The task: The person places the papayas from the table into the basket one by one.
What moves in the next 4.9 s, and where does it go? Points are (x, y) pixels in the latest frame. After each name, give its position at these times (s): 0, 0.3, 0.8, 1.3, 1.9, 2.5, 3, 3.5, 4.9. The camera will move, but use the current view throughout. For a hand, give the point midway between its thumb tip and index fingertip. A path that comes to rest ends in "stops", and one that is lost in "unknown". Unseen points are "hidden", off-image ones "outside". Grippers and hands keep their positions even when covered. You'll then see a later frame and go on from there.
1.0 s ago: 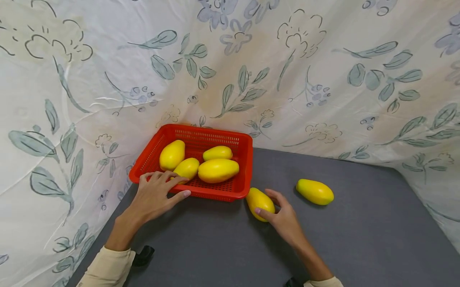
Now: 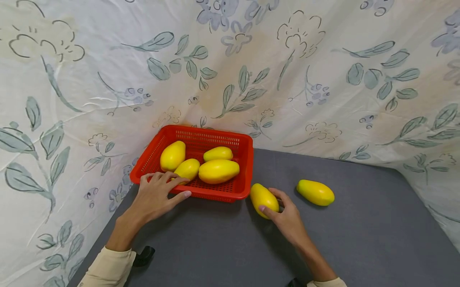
yellow papaya: (264, 201) (266, 196) (270, 188) (268, 183) (255, 181) (226, 180) stops
right hand: (266, 198) (269, 193) (274, 186) (273, 180) (259, 179) (262, 179) (275, 181) (285, 182) (324, 172)

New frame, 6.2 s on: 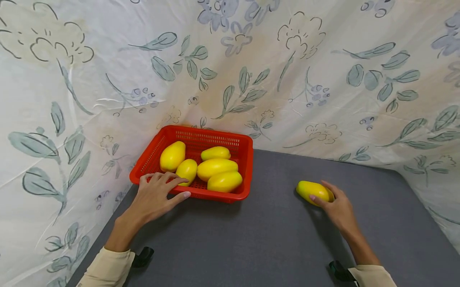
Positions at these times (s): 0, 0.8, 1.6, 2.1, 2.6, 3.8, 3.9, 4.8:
yellow papaya with greenish tip: (315, 194) (315, 192) (302, 183) (285, 178) (267, 175) (232, 178) stops
right hand: (319, 188) (319, 189) (306, 180) (291, 176) (272, 172) (256, 175) (256, 175) (263, 178)

